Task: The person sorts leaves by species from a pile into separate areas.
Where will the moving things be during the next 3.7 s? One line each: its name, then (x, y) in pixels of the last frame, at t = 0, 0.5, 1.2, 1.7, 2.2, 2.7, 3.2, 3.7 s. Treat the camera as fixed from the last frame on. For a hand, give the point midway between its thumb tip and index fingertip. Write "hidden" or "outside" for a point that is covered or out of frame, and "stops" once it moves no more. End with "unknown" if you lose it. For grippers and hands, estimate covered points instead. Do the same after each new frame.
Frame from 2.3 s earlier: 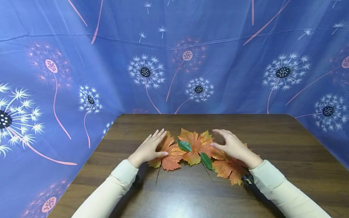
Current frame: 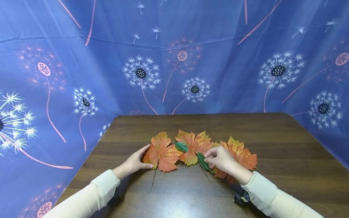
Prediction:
small green leaf: (203, 162) (203, 158) (209, 145) (215, 135) (223, 130) (231, 125) (238, 124) (245, 122)
right hand: (209, 161) (210, 158) (217, 146) (222, 136) (231, 132) (238, 126) (246, 125) (255, 123)

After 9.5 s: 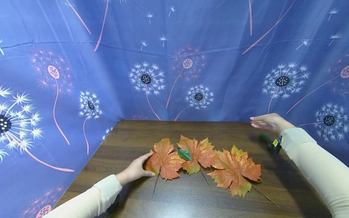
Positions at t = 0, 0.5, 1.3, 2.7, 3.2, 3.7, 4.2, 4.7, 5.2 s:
right hand: (258, 119) (247, 121) (237, 124) (214, 131) (207, 136) (199, 140) (193, 147) (191, 151) (189, 154)

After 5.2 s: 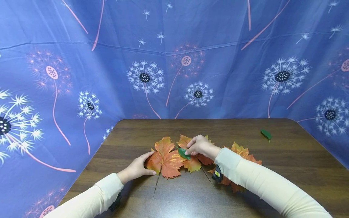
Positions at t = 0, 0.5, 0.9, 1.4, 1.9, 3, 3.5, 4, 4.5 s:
small green leaf: (184, 154) (183, 155) (183, 155) (183, 155) (183, 154) (183, 139) (188, 132) (197, 126) (210, 123)
right hand: (190, 152) (188, 153) (187, 153) (187, 153) (187, 152) (189, 137) (194, 130) (204, 124) (217, 120)

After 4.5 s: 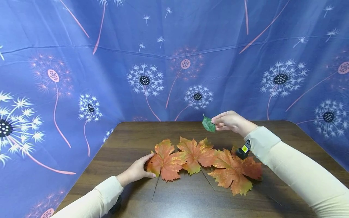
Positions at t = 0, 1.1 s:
small green leaf: (209, 125) (236, 117)
right hand: (216, 122) (244, 115)

